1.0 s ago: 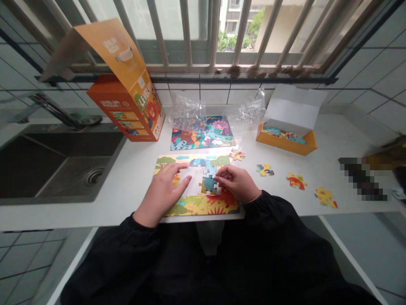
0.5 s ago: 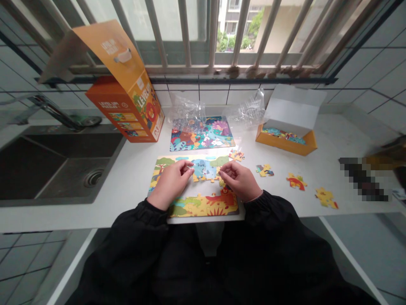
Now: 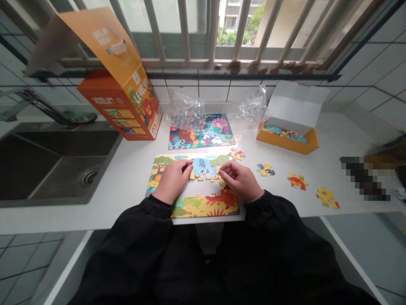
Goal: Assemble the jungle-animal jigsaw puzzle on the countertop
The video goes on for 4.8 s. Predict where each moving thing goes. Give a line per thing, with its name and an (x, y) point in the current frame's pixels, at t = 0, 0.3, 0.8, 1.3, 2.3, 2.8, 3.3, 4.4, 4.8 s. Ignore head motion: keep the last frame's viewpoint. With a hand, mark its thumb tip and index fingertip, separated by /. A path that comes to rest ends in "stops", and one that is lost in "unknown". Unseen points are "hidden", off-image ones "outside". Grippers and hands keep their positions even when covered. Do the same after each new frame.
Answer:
yellow and orange patterned puzzle piece: (237, 154) (237, 154) (237, 154) (237, 154) (237, 154) (237, 154) (237, 154) (225, 166) (225, 168)
yellow and dark blue puzzle piece: (266, 169) (266, 169) (266, 169) (266, 169) (262, 169) (245, 166) (256, 167) (259, 169) (259, 169)
left hand: (192, 167)/(194, 165) (196, 169)/(196, 167) (203, 178)/(204, 172) (205, 178)/(205, 171) (177, 156)/(180, 161) stops
right hand: (219, 173)/(220, 173) (219, 173)/(220, 173) (219, 174)/(220, 174) (218, 174)/(220, 174) (259, 171)/(266, 165) (243, 172)/(250, 158) (252, 171)/(260, 160) (234, 166)/(232, 158) (225, 173)/(228, 163)

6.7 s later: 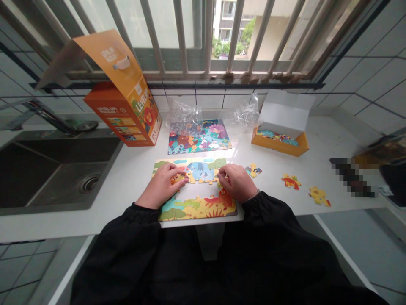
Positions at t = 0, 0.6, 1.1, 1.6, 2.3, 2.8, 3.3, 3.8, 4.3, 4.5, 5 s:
yellow and dark blue puzzle piece: (254, 170) (254, 170) (254, 170) (254, 170) (254, 170) (249, 171) (231, 174) (205, 183) (180, 192) stops
left hand: (187, 180)/(187, 174) (190, 184)/(191, 176) (190, 181)/(191, 173) (191, 181)/(193, 175) (183, 179)/(191, 175) (174, 174)/(180, 172) stops
right hand: (220, 175)/(221, 178) (222, 174)/(224, 177) (222, 173)/(224, 177) (221, 174)/(224, 177) (225, 170)/(227, 174) (247, 174)/(252, 169) (231, 181)/(236, 177) (185, 197)/(180, 195) (181, 200)/(180, 196) (181, 199)/(182, 195) (180, 202)/(179, 198)

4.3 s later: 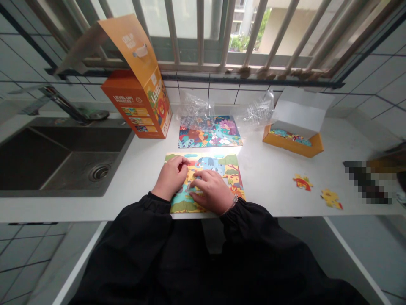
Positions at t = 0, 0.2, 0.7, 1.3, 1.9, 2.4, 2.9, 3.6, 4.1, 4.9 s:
yellow puzzle piece with red lion mane: (303, 182) (303, 182) (303, 182) (303, 182) (297, 182) (293, 181) (225, 187) stops
right hand: (192, 193)/(192, 188) (192, 191)/(193, 188) (192, 194)/(190, 191) (191, 190)/(193, 191) (276, 173)/(277, 168) (285, 179)/(297, 173) (219, 187)/(224, 182) (219, 187)/(220, 185) (221, 187)/(221, 185) (280, 188)/(284, 180)

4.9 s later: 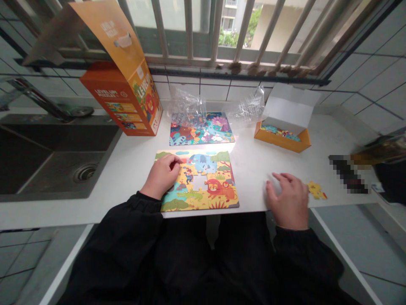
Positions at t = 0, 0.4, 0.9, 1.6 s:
mostly yellow puzzle piece: (317, 191) (311, 189) (238, 177) (199, 183)
right hand: (269, 183)/(273, 175) (308, 194)/(317, 188) (237, 186)/(246, 171) (195, 192)/(202, 184)

